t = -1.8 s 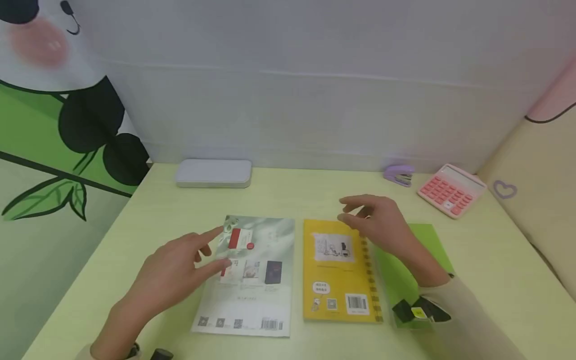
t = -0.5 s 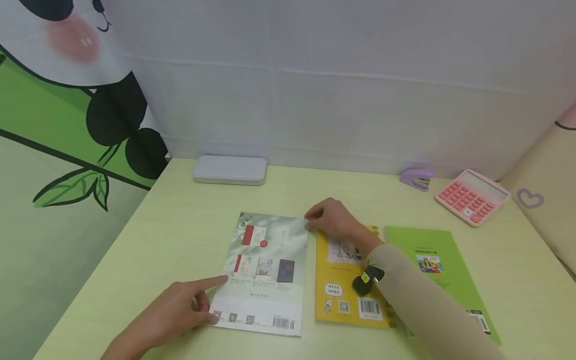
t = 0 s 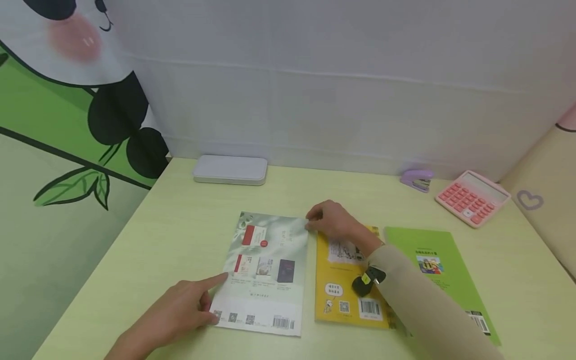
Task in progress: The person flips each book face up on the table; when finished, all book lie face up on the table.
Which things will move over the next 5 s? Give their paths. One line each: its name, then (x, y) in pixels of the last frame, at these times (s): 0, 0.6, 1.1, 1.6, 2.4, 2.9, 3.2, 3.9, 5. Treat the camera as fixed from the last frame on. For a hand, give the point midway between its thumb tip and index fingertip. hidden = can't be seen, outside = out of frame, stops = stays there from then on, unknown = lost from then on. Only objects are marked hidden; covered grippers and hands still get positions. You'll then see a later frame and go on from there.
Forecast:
white magazine: (264, 272) (264, 272) (263, 270) (264, 271) (264, 265) (266, 260) (267, 254) (270, 233) (272, 225)
left hand: (217, 295) (217, 295) (216, 296) (219, 301) (224, 304) (222, 304) (222, 299) (211, 290) (202, 246)
right hand: (298, 221) (299, 216) (293, 213) (293, 215) (298, 209) (300, 205) (302, 198) (308, 187) (330, 173)

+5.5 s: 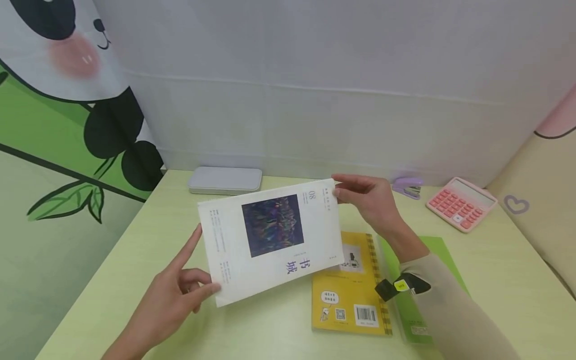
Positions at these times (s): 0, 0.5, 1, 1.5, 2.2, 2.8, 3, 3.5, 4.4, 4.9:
white magazine: (273, 240) (275, 244) (281, 254) (283, 263) (284, 270) (284, 272) stops
left hand: (204, 256) (208, 259) (214, 267) (217, 278) (220, 288) (219, 289) (216, 285) (210, 256) (218, 254) (219, 256)
right hand: (326, 184) (326, 195) (324, 206) (319, 215) (313, 223) (312, 225) (314, 223) (328, 234) (333, 269) (332, 270)

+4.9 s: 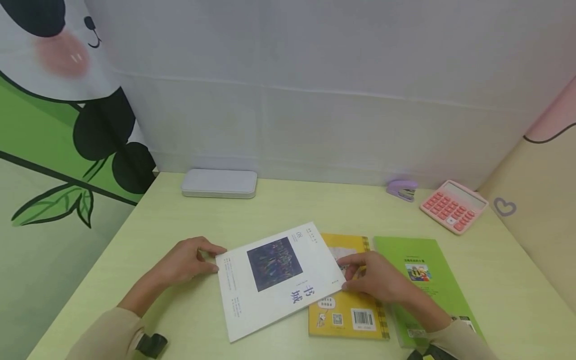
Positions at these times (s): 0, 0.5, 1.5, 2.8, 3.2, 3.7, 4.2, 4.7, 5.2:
white magazine: (280, 279) (274, 281) (258, 282) (252, 288) (253, 288) (253, 288) (253, 275) (252, 266) (253, 261)
left hand: (215, 260) (209, 268) (190, 294) (193, 315) (195, 319) (196, 319) (199, 305) (203, 290) (204, 282)
right hand: (330, 274) (327, 267) (305, 242) (285, 232) (290, 237) (288, 244) (286, 241) (285, 234) (285, 231)

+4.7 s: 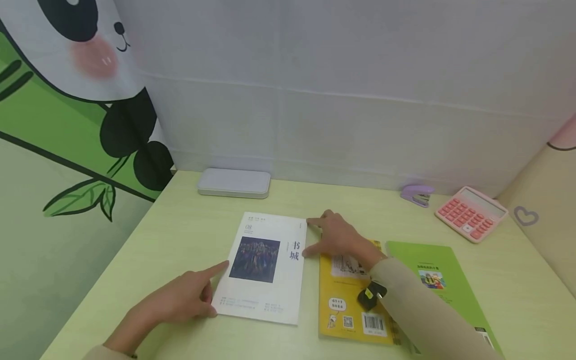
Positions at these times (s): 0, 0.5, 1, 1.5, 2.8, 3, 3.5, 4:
white magazine: (264, 265) (265, 260) (265, 253) (265, 247) stops
left hand: (216, 286) (217, 279) (219, 272) (220, 266) (234, 261) (260, 266) (312, 292) (317, 299)
right hand: (296, 235) (297, 231) (296, 226) (295, 223) (313, 209) (332, 212) (366, 236) (366, 242)

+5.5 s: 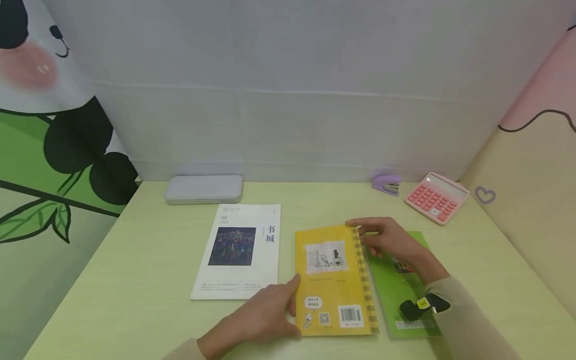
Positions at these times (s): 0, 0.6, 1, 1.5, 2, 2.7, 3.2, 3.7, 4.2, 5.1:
yellow book: (333, 279) (332, 279) (329, 277) (329, 273) (326, 262) (314, 248) (305, 247) (300, 257) stops
left hand: (294, 306) (296, 304) (297, 305) (291, 303) (285, 297) (263, 262) (249, 245) (246, 255) (247, 256) (239, 243)
right hand: (345, 231) (348, 231) (349, 230) (354, 228) (355, 217) (351, 208) (340, 216) (331, 229) (330, 234) (335, 242)

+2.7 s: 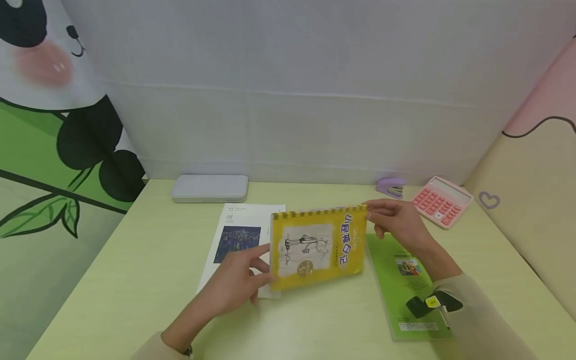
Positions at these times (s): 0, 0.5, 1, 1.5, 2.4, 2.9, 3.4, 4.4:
yellow book: (319, 248) (310, 247) (304, 257) (304, 257) (304, 259) (303, 259) (303, 259) (302, 254)
left hand: (268, 261) (254, 244) (251, 254) (252, 254) (244, 242) (252, 231) (254, 235) (250, 244)
right hand: (356, 209) (345, 217) (335, 230) (335, 235) (339, 243) (335, 264) (336, 267) (341, 248)

